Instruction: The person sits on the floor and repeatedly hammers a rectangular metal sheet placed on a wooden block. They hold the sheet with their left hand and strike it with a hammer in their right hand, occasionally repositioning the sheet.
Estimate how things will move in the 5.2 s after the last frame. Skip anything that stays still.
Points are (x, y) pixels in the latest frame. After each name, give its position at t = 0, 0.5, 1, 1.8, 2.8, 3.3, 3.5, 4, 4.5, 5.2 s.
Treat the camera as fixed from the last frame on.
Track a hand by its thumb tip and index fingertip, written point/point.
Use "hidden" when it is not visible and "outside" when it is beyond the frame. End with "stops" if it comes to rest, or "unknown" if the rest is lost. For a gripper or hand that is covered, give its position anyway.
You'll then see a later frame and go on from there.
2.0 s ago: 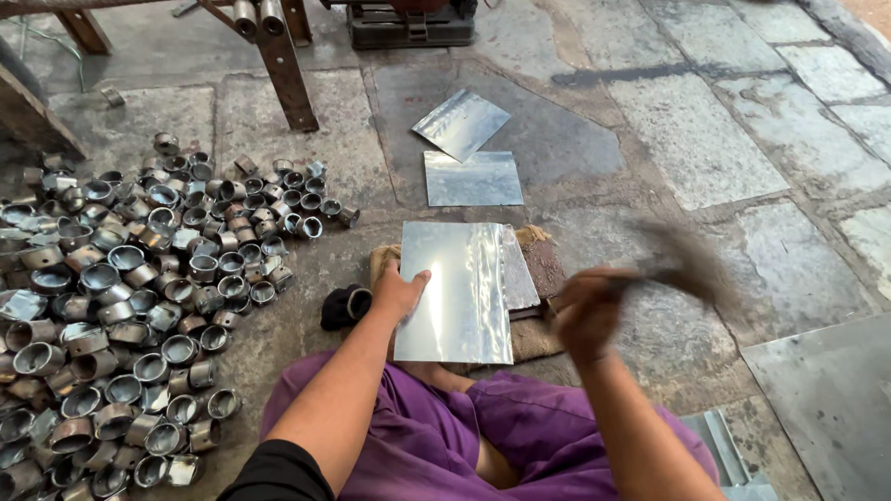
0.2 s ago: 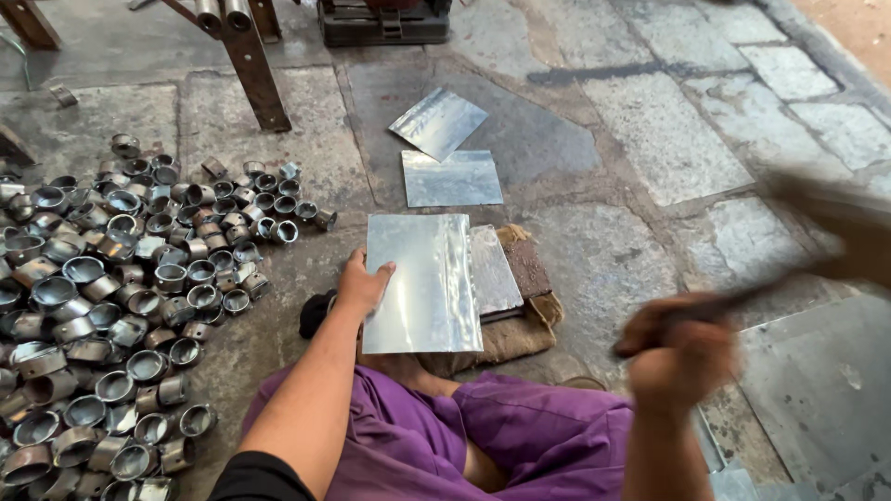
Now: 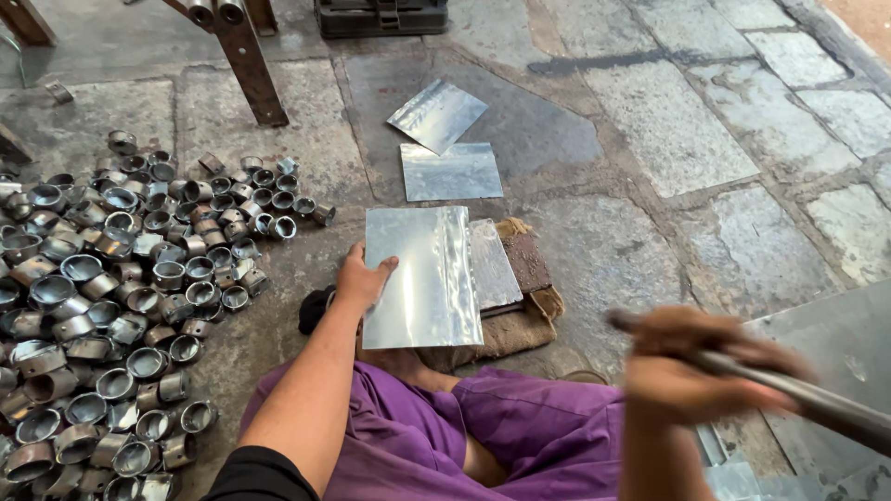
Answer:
rectangular metal sheet: (420, 276) (416, 270) (427, 281) (430, 284) (430, 290) (429, 292) (430, 292) (426, 279) (445, 253) (440, 263)
ball-peen hammer: (800, 394) (510, 281) (699, 248) (525, 258) (602, 208) (541, 220) (518, 219) (533, 259) (568, 304) (584, 286)
left hand: (395, 258)/(369, 243) (388, 258)/(368, 244) (401, 263)/(382, 245) (402, 267)/(386, 248) (405, 271)/(386, 252) (403, 273)/(384, 253) (402, 271)/(386, 251) (397, 262)/(384, 251) (401, 253)/(407, 244) (415, 257)/(388, 259)
right hand: (707, 371)/(694, 336) (512, 324)/(524, 326) (653, 305)/(627, 289) (540, 294)/(537, 295) (569, 257)/(567, 250) (536, 258)/(537, 251) (526, 259)/(530, 253) (536, 301)/(546, 296) (554, 311)/(558, 320) (561, 309)/(565, 297)

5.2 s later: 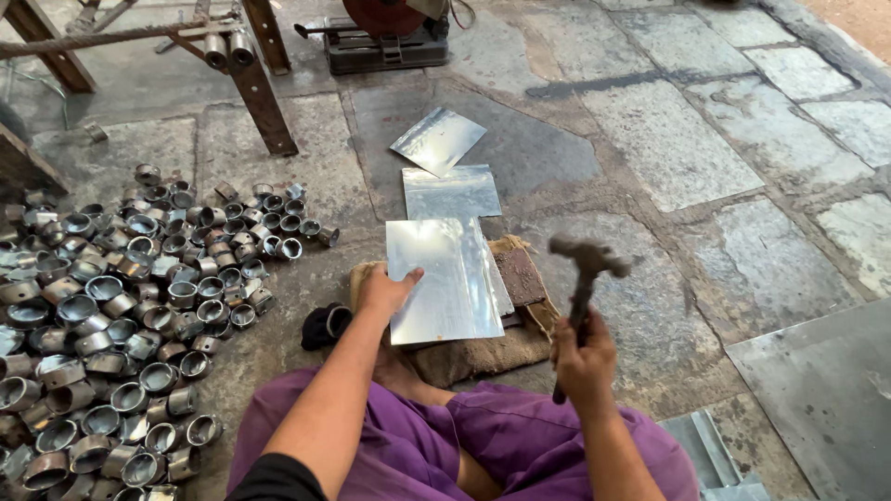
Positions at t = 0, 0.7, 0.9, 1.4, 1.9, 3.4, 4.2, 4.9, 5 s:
rectangular metal sheet: (441, 280) (412, 266) (413, 265) (416, 265) (417, 266) (418, 268) (417, 276) stops
ball-peen hammer: (581, 299) (567, 284) (796, 349) (607, 253) (509, 317) (705, 237) (768, 384) (736, 384) (519, 299)
left hand: (416, 273)/(391, 276) (394, 266)/(369, 258) (396, 264)/(373, 256) (397, 263)/(375, 254) (397, 264)/(378, 255) (396, 270)/(380, 260) stops
right hand: (558, 323)/(562, 311) (570, 326)/(580, 306) (826, 366)/(778, 341) (599, 301)/(596, 302) (524, 341)/(533, 322) (649, 299)/(655, 274) (699, 372)/(711, 332) (634, 351)/(641, 348) (530, 335)/(533, 325)

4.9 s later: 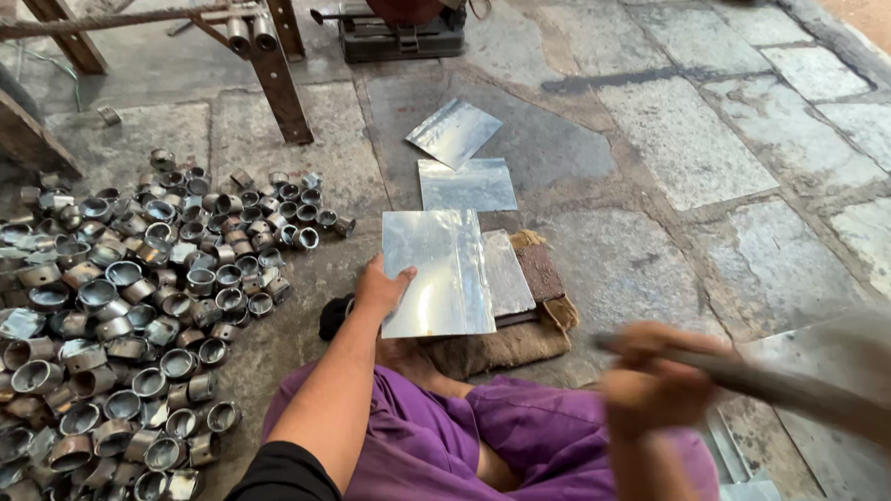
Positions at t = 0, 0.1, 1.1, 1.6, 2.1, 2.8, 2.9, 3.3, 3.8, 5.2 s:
ball-peen hammer: (773, 387) (540, 297) (831, 290) (610, 240) (526, 290) (548, 274) (586, 257) (653, 308) (840, 316) (717, 331)
right hand: (664, 351)/(673, 349) (551, 333)/(554, 322) (765, 309)/(764, 281) (606, 298)/(613, 278) (540, 328)/(551, 302) (555, 331)/(568, 305) (579, 319)/(594, 291) (585, 301)/(594, 285) (759, 294)/(755, 281) (630, 318)/(648, 307)

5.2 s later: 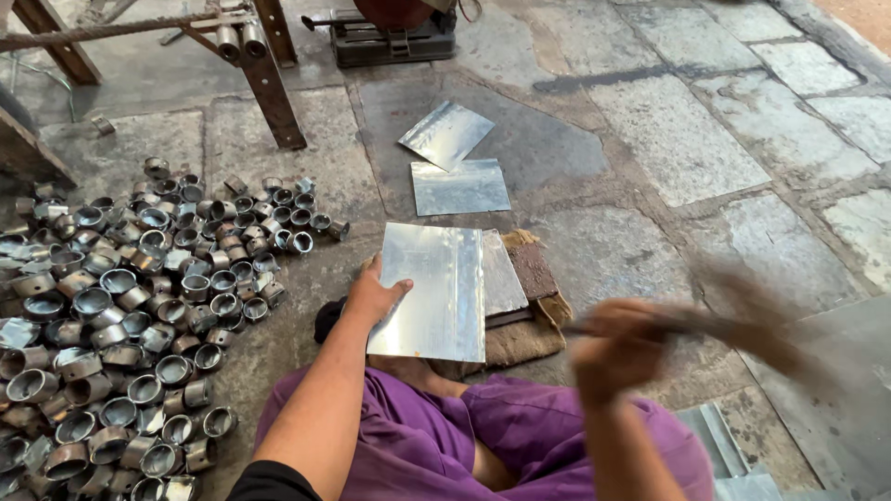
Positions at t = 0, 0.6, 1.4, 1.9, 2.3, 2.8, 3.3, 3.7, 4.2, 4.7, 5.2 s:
ball-peen hammer: (700, 324) (831, 338) (519, 292) (706, 309) (594, 229) (535, 275) (545, 284) (794, 233) (602, 215) (530, 257) (517, 291)
right hand: (615, 314)/(632, 303) (751, 318)/(774, 297) (536, 310)/(543, 292) (621, 307)/(639, 282) (588, 268)/(593, 251) (537, 310)/(545, 294) (539, 311)/(546, 299) (690, 276)/(706, 247) (596, 265)/(608, 240) (541, 295)/(552, 270) (534, 308)/(540, 292)

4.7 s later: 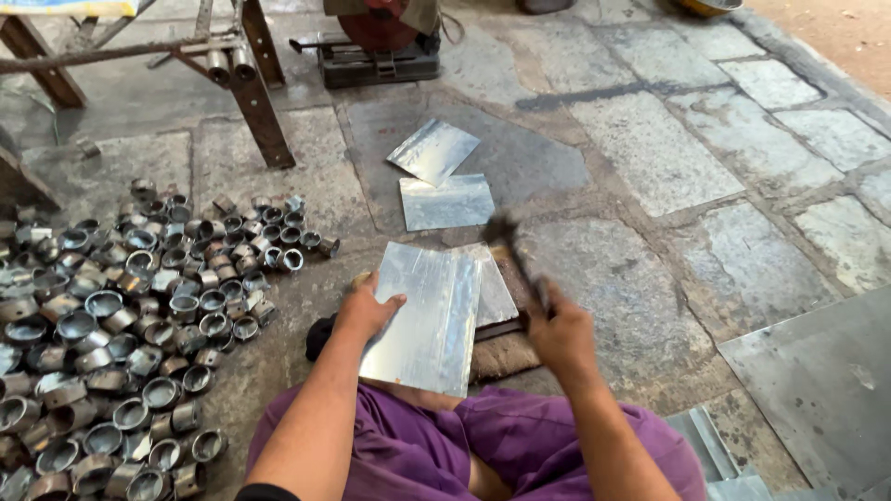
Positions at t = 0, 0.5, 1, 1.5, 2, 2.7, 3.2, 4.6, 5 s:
rectangular metal sheet: (422, 317) (424, 319) (424, 317) (425, 318) (426, 321) (423, 318) (420, 302) (416, 293) (417, 292)
ball-peen hammer: (519, 264) (508, 297) (623, 281) (693, 223) (567, 227) (507, 272) (678, 233) (510, 296) (599, 293)
left hand: (403, 300)/(378, 268) (406, 299)/(375, 270) (404, 301)/(373, 273) (407, 299)/(374, 269) (408, 301)/(376, 270) (404, 299)/(374, 270) (388, 287)/(381, 277) stops
right hand: (531, 301)/(541, 277) (525, 314)/(530, 298) (580, 297)/(578, 294) (628, 272)/(639, 254) (562, 285)/(570, 263) (521, 301)/(527, 290) (633, 268)/(651, 237) (519, 320)/(527, 297) (564, 318)/(577, 294)

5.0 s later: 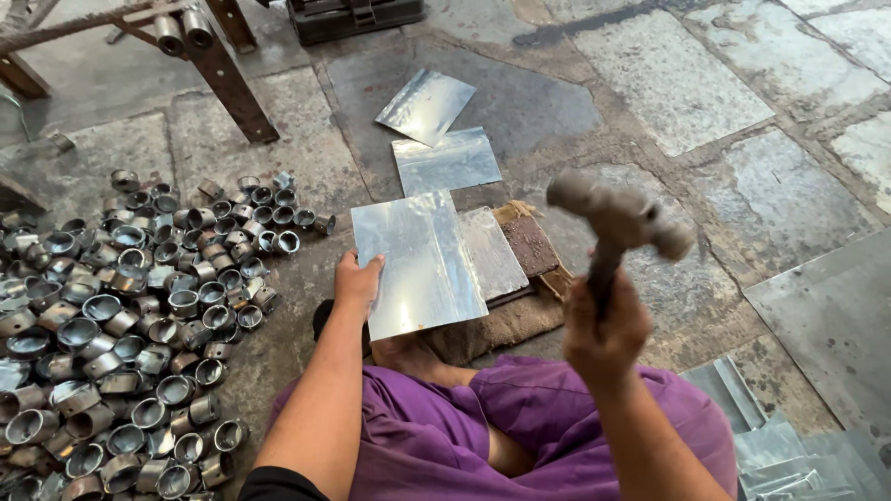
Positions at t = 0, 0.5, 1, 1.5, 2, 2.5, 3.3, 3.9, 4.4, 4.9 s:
rectangular metal sheet: (416, 264) (415, 261) (412, 258) (411, 256) (434, 260) (437, 261) (442, 267) (440, 271) stops
ball-peen hammer: (607, 259) (577, 265) (557, 280) (507, 317) (785, 349) (623, 233) (769, 314) (756, 231) (639, 180) (522, 222)
left hand: (381, 256)/(371, 250) (380, 255)/(368, 248) (379, 252)/(366, 250) (378, 252)/(365, 250) (399, 255)/(384, 247) (403, 254)/(379, 247) (409, 259)/(384, 250) (408, 265)/(387, 257) (410, 268)/(392, 260) (410, 274)/(379, 254)
right hand: (570, 288)/(583, 261) (557, 297)/(561, 277) (547, 316)/(553, 290) (517, 337)/(523, 318) (739, 361)/(753, 303) (625, 279)/(624, 247) (680, 313)/(707, 271) (665, 269)/(695, 227) (612, 236)/(619, 209) (536, 268)/(548, 232)

